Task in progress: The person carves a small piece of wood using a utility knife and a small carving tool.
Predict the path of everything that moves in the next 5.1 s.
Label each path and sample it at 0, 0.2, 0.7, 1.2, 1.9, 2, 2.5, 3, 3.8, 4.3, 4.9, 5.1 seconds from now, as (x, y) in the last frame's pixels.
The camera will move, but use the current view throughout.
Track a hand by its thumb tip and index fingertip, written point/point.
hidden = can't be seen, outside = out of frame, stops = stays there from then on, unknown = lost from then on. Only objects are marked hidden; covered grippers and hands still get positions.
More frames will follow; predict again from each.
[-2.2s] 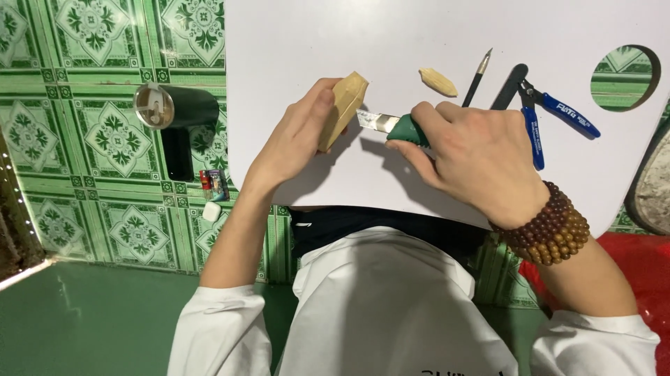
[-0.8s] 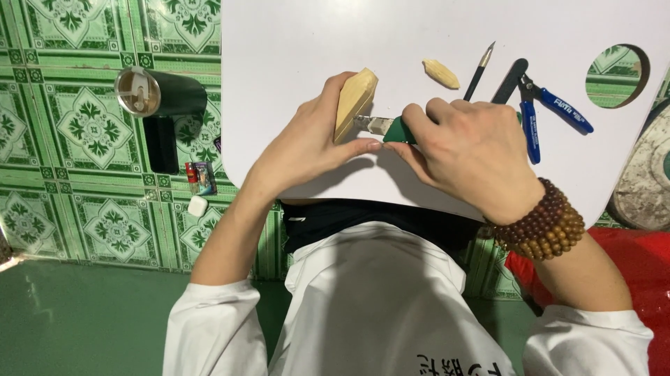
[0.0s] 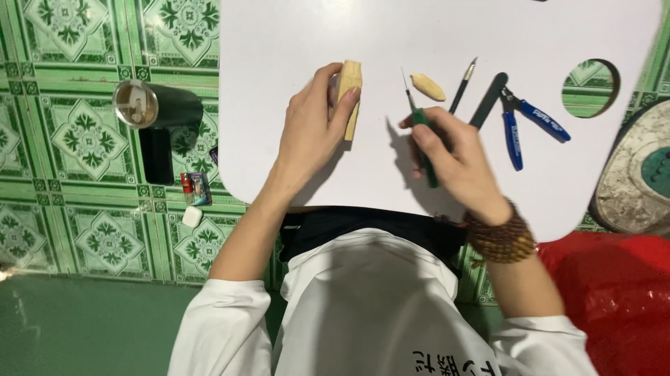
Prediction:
large tapered wooden block: (351, 97) (352, 107) (340, 101) (349, 108) (373, 107) (374, 106) (377, 105) (379, 117) (382, 122) (379, 124) (378, 128) (379, 121)
green utility knife: (421, 131) (402, 133) (305, 134) (292, 143) (319, 151) (320, 151) (322, 150) (325, 152) (348, 132) (345, 138) (338, 145) (342, 144)
small oval carved wood piece: (427, 87) (427, 87) (427, 87) (427, 87) (427, 87) (427, 87) (427, 87) (427, 87) (448, 43) stops
left hand: (355, 92)/(341, 71) (363, 97)/(338, 82) (308, 143)/(314, 137) (301, 157)/(288, 135) (328, 166)/(317, 134) (328, 165)/(318, 133) (330, 163)/(319, 131) (337, 163)/(320, 136) (345, 142)/(330, 129) (343, 150)/(321, 132) (349, 155)/(323, 136) (351, 154)/(325, 136)
right hand: (415, 128)/(405, 132) (406, 125)/(382, 113) (327, 164)/(325, 108) (356, 136)/(366, 105) (394, 134)/(383, 81) (394, 134)/(384, 81) (396, 134)/(388, 81) (387, 139)/(387, 96) (381, 137)/(382, 108) (384, 132)/(384, 108) (391, 153)/(390, 114) (384, 147)/(385, 107)

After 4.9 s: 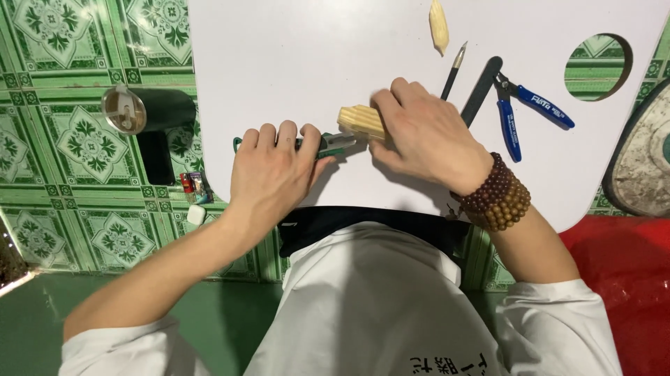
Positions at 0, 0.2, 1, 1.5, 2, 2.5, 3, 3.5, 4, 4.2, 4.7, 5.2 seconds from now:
large tapered wooden block: (364, 122) (364, 116) (370, 99) (368, 101) (367, 95) (365, 96) (371, 105) (375, 104) (369, 104) stops
green utility knife: (322, 144) (326, 142) (331, 132) (330, 136) (338, 134) (337, 133) (327, 143) (328, 136) (326, 142) (333, 140) (326, 141) (333, 135)
left hand: (334, 154)/(306, 135) (336, 153)/(308, 135) (342, 142)/(312, 130) (342, 143)/(313, 134) (351, 137)/(316, 130) (350, 136)/(315, 132) (288, 141)/(303, 153) (290, 148)/(313, 162) (327, 131)/(300, 154) (348, 134)/(303, 152) (312, 136)/(303, 151) (341, 134)/(308, 135)
right hand: (380, 148)/(378, 106) (371, 143)/(370, 100) (356, 132)/(378, 88) (351, 137)/(371, 81) (357, 126)/(373, 70) (350, 123)/(371, 76) (360, 130)/(370, 84) (365, 126)/(375, 85) (359, 124)/(371, 88) (358, 125)/(372, 88) (354, 125)/(373, 85) (356, 128)/(370, 79)

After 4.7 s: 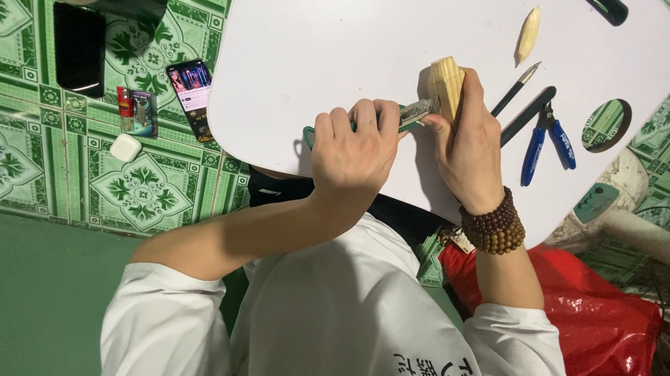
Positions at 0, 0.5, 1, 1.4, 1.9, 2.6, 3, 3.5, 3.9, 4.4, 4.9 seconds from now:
large tapered wooden block: (447, 90) (450, 87) (464, 83) (472, 70) (470, 70) (465, 64) (465, 63) (474, 61) (478, 73) (465, 93) (466, 87)
green utility knife: (401, 118) (402, 112) (412, 103) (413, 91) (411, 89) (412, 88) (414, 88) (423, 84) (431, 85) (411, 89) (410, 89)
left hand: (384, 106)/(367, 120) (407, 114)/(375, 103) (413, 119)/(384, 91) (421, 106)/(386, 82) (421, 101)/(383, 84) (418, 91)/(380, 84) (419, 90)/(380, 88) (422, 94)/(389, 86) (427, 103)/(398, 76) (420, 108)/(387, 76) (421, 107)/(390, 74)
right hand: (429, 109)/(458, 73) (426, 113)/(462, 66) (432, 108)/(471, 64) (439, 91)/(485, 33) (442, 84)/(480, 42) (443, 79)/(474, 43) (447, 79)/(476, 43) (448, 81)/(485, 40) (452, 99)/(484, 57) (442, 117)/(464, 76) (434, 105)/(469, 74)

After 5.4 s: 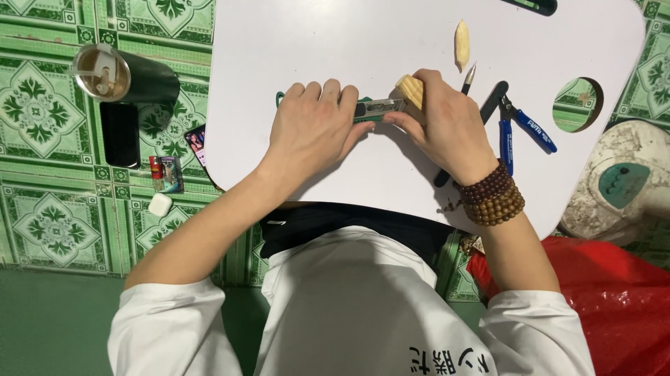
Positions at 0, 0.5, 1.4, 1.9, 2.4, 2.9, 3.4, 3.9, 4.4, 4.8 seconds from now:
large tapered wooden block: (411, 96) (412, 93) (411, 90) (412, 92) (417, 94) (423, 108) (418, 104) (410, 57) (404, 55) (389, 40)
green utility knife: (361, 110) (361, 112) (361, 115) (360, 119) (359, 114) (348, 115) (373, 205) (412, 186) (403, 179) (425, 138)
left hand: (373, 123)/(340, 105) (374, 124)/(341, 109) (369, 126)/(343, 113) (370, 127)/(343, 116) (375, 129)/(345, 113) (364, 133)/(330, 123) (385, 125)/(373, 98) (410, 64)/(393, 73) (397, 56)/(394, 74) (395, 47)/(377, 46)
right hand: (384, 118)/(416, 81) (384, 116)/(422, 85) (386, 114)/(421, 83) (388, 114)/(422, 81) (395, 122)/(421, 56) (435, 131)/(444, 69) (448, 89)/(430, 59) (422, 60)/(400, 79) (415, 54)/(396, 81) (414, 101)/(420, 52)

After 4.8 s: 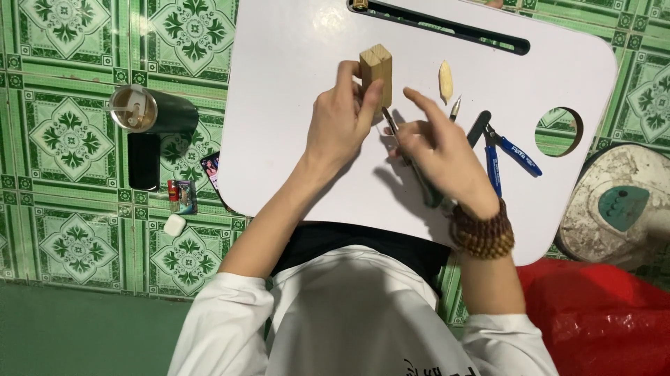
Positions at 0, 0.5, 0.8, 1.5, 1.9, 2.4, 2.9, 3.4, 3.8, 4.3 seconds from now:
large tapered wooden block: (376, 77) (344, 126) (349, 130) (345, 113) (342, 106) (344, 106) (343, 107) (341, 117) (340, 134) (341, 123)
green utility knife: (412, 160) (400, 148) (380, 156) (385, 133) (381, 126) (380, 126) (380, 127) (379, 134) (379, 144) (377, 139)
left hand: (380, 83)/(367, 82) (353, 143)/(340, 105) (370, 158)/(351, 118) (369, 133)/(340, 99) (366, 125)/(331, 106) (368, 124)/(330, 108) (369, 128)/(328, 107) (364, 138)/(325, 116) (358, 152)/(327, 128) (357, 142)/(333, 113)
right hand: (399, 127)/(405, 86) (391, 156)/(385, 133) (385, 155)/(383, 139) (399, 122)/(407, 136) (386, 124)/(405, 128) (396, 118)/(406, 132) (416, 126)/(406, 134) (401, 125)/(404, 138) (402, 131)/(404, 139) (382, 140)/(401, 140)

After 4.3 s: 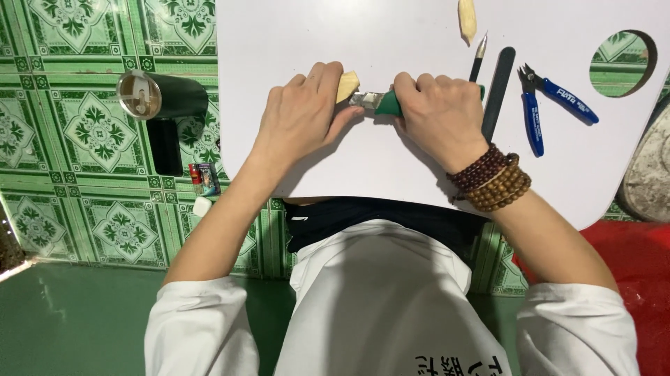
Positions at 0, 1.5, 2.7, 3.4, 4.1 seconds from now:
large tapered wooden block: (344, 88) (323, 59) (338, 25) (337, 25) (338, 49)
green utility knife: (389, 102) (371, 82) (384, 52) (384, 53) (411, 34)
left hand: (364, 108)/(334, 77) (350, 78)/(312, 51) (365, 47)/(330, 18) (366, 45)/(324, 31) (351, 51)/(335, 49)
right hand: (395, 103)/(417, 101) (354, 89)/(394, 82) (370, 60)/(408, 53) (369, 58)/(409, 50) (393, 36)/(426, 37)

